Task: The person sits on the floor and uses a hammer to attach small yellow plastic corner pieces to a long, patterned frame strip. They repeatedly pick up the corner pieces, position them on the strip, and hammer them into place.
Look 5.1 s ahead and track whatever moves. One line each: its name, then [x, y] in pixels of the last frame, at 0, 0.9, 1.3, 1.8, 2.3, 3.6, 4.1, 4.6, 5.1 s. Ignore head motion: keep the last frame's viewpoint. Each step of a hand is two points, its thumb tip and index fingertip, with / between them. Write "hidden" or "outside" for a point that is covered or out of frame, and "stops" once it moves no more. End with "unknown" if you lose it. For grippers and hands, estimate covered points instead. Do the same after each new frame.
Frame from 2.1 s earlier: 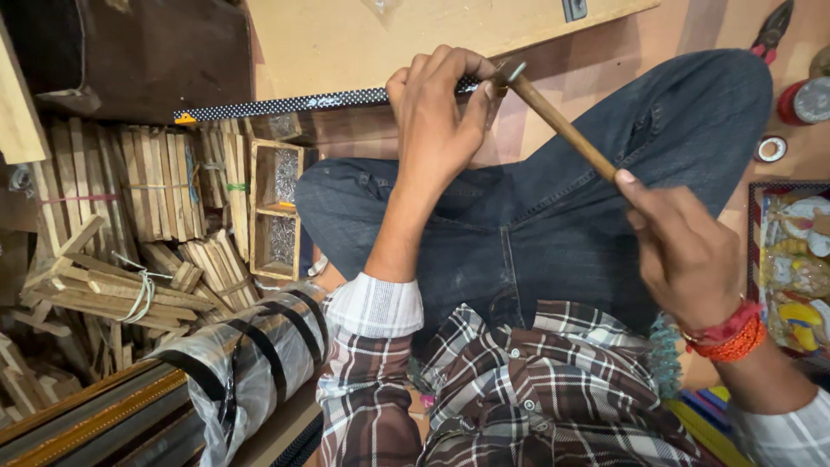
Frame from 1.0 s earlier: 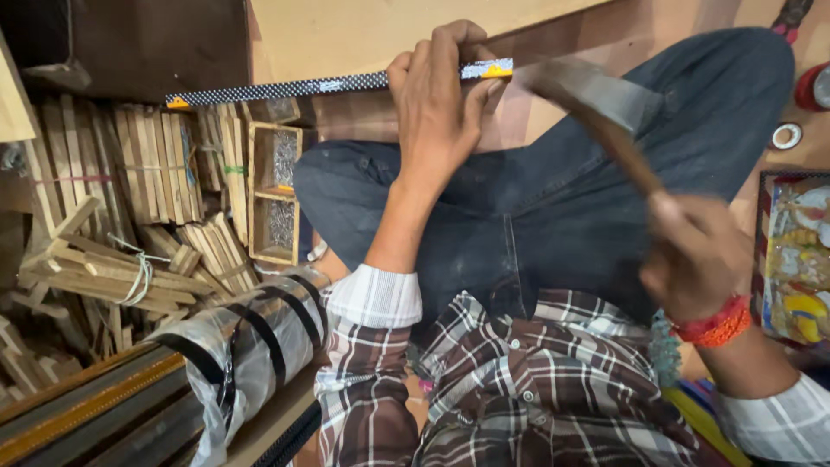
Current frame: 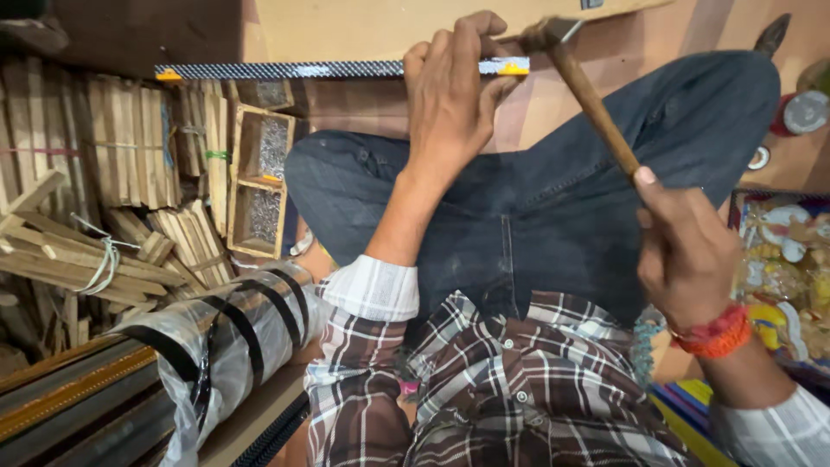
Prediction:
wooden-handled hammer: [599, 117] [679, 96] [409, 36] hidden hidden [321, 61] [427, 96] [414, 70] [500, 31]
picture frame with dotted black border: [342, 80] [394, 66] [488, 67] [434, 66] [420, 72] [443, 90] [447, 84] [457, 81] [458, 66]
left hand: [509, 77]/[495, 19] [433, 58]/[393, 40] [301, 42]/[292, 34] [270, 80]/[259, 61] [284, 151]/[282, 139] [282, 93]/[277, 80] [282, 86]/[278, 76] [292, 80]/[254, 41] [324, 75]/[288, 51]
right hand: [647, 213]/[629, 168] [643, 223]/[670, 166] [414, 116]/[415, 82] [320, 86]/[328, 74] [333, 82]/[342, 71] [451, 136]/[407, 65] [576, 170]/[525, 134] [593, 155]/[551, 111] [569, 152]/[527, 115]

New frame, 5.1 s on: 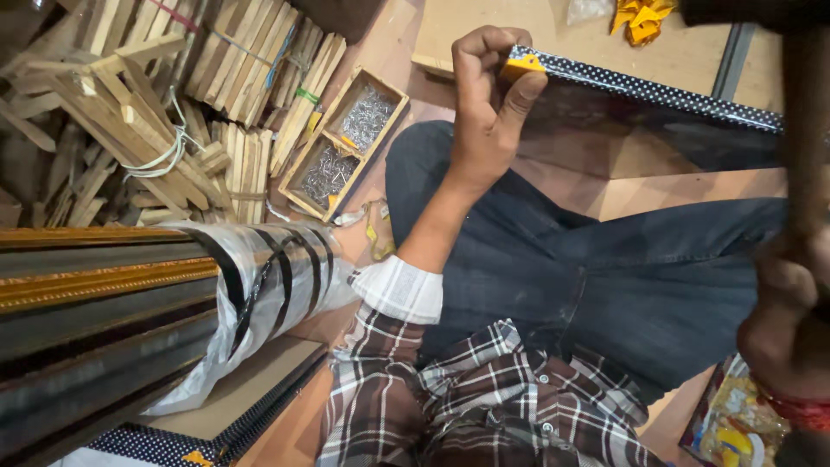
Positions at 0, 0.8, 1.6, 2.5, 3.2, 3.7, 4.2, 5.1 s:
wooden-handled hammer: [804, 123] [678, 117] [590, 323] stops
picture frame with dotted black border: [674, 130] [691, 134] [509, 83] [531, 68] [540, 67] [537, 54] [542, 48] [544, 56]
yellow plastic corner piece: hidden hidden hidden [661, 24] [727, 56] [710, 70] [705, 75] [699, 71]
left hand: [540, 81]/[508, 45] [536, 80]/[495, 51] outside [685, 105]/[674, 86] [695, 71]/[725, 40] [675, 77]/[732, 39] [664, 72]/[719, 50] [439, 39]/[425, 27]
right hand: [736, 240]/[733, 196] [719, 238]/[717, 186] [647, 244]/[644, 230] [649, 28]/[664, 19] [720, 68]/[758, 52] [700, 82]/[738, 67] [709, 83]/[733, 83] [705, 92]/[734, 86]

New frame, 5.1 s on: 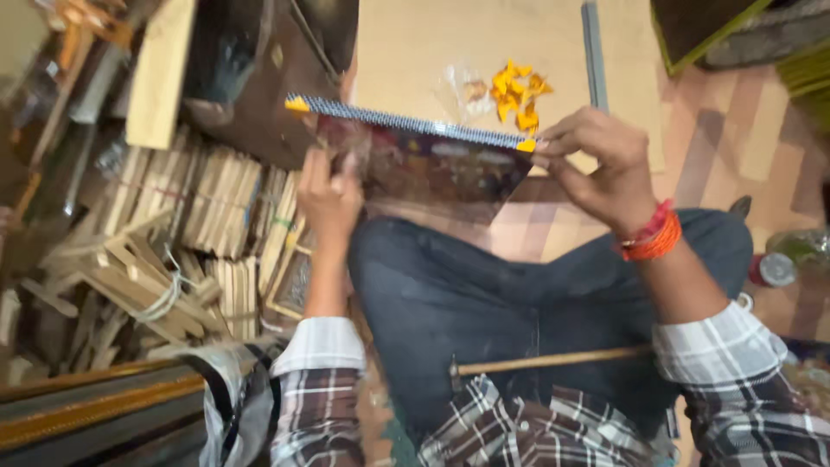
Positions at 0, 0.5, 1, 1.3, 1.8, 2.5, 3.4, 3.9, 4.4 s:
wooden-handled hammer: [547, 361] [547, 361] [547, 361] [547, 361] [547, 361] [605, 201] [639, 208] [680, 193] [610, 206]
yellow plastic corner piece: [527, 145] [528, 146] [525, 148] [525, 151] [535, 158] [532, 161] [522, 161] stops
left hand: [356, 164]/[343, 158] [342, 231]/[336, 216] [314, 197]/[310, 191] [450, 173]/[451, 163] [514, 159]/[522, 150] [521, 158]/[520, 148] [518, 169]/[511, 120] [517, 172]/[511, 119] [523, 180]/[518, 138]
right hand: [539, 157]/[552, 149] [540, 160]/[551, 153] [537, 160]/[547, 155] [535, 162]/[545, 156] [540, 320]/[527, 285] [665, 284]/[656, 242] [683, 283]/[682, 251] [696, 280]/[674, 229] [669, 284]/[660, 246]

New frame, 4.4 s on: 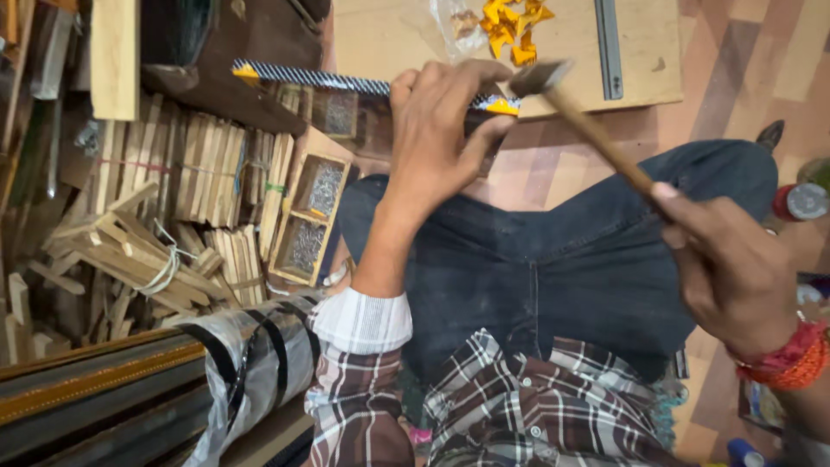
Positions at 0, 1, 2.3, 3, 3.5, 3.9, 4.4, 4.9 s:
wooden-handled hammer: [607, 147] [486, 75] [367, 78] [371, 82] [374, 87] [378, 89] [371, 84] [391, 93]
picture frame with dotted black border: [376, 114] [488, 128] [521, 142] [527, 145] stops
yellow plastic corner piece: [503, 106] [653, 90] hidden hidden hidden hidden hidden hidden
left hand: [508, 125]/[498, 76] [354, 96]/[344, 84] [329, 192]/[334, 185] [363, 130]/[361, 124] [331, 151]/[325, 143] [384, 202]/[377, 195] [350, 151]/[347, 141] [372, 135]/[370, 130]
right hand: [671, 229]/[660, 188] [499, 167]/[496, 138] [380, 133]/[401, 122] [383, 137]/[401, 126] [383, 138]/[402, 128] [384, 139]/[404, 128] [382, 140]/[402, 129] [420, 136]/[417, 88]

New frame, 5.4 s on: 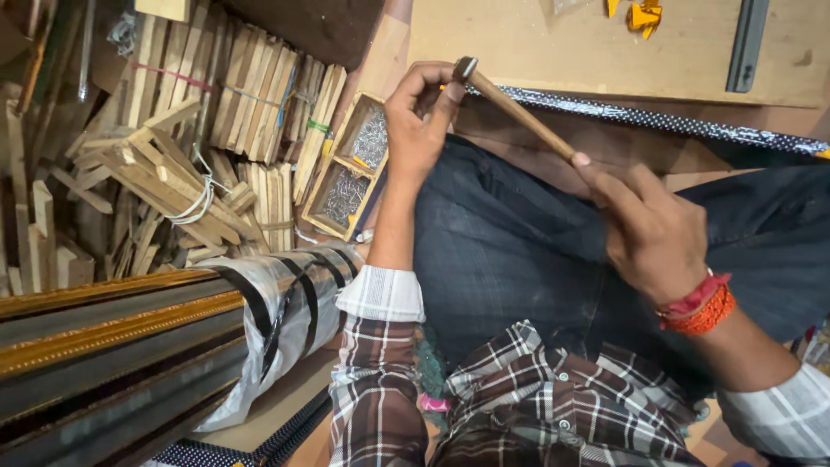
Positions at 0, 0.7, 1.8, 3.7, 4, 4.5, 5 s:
wooden-handled hammer: [537, 127] [544, 99] [554, 114] [571, 279] stops
picture frame with dotted black border: [642, 137] [637, 123] [643, 126] [300, 401] outside [204, 453] [219, 403]
yellow plastic corner piece: [824, 154] [829, 136] outside hidden hidden hidden hidden
left hand: [458, 86]/[457, 79] [481, 86]/[473, 64] [479, 88]/[471, 68] outside outside/[147, 453] [202, 396]/[206, 370] [234, 387]/[245, 361]
right hand: [610, 203]/[583, 165] [626, 182]/[600, 139] [621, 201]/[599, 154] unknown

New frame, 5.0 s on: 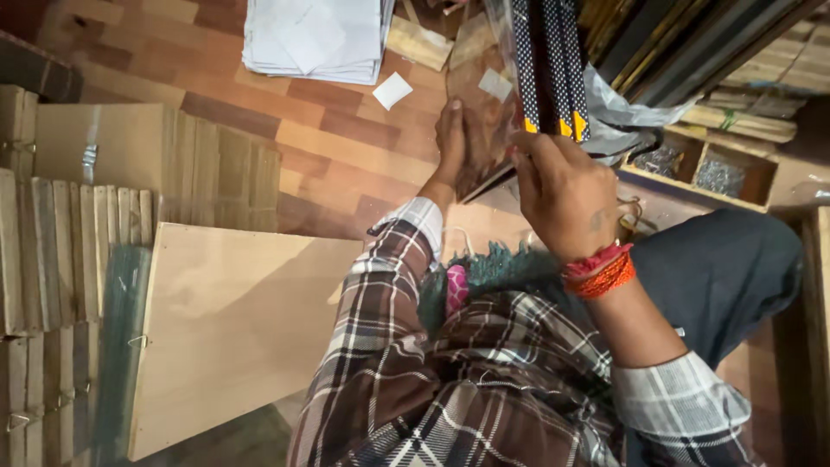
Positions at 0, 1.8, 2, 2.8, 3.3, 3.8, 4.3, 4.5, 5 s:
left hand: [457, 84]/[465, 89] [809, 343]/[826, 347] outside outside outside outside outside outside outside

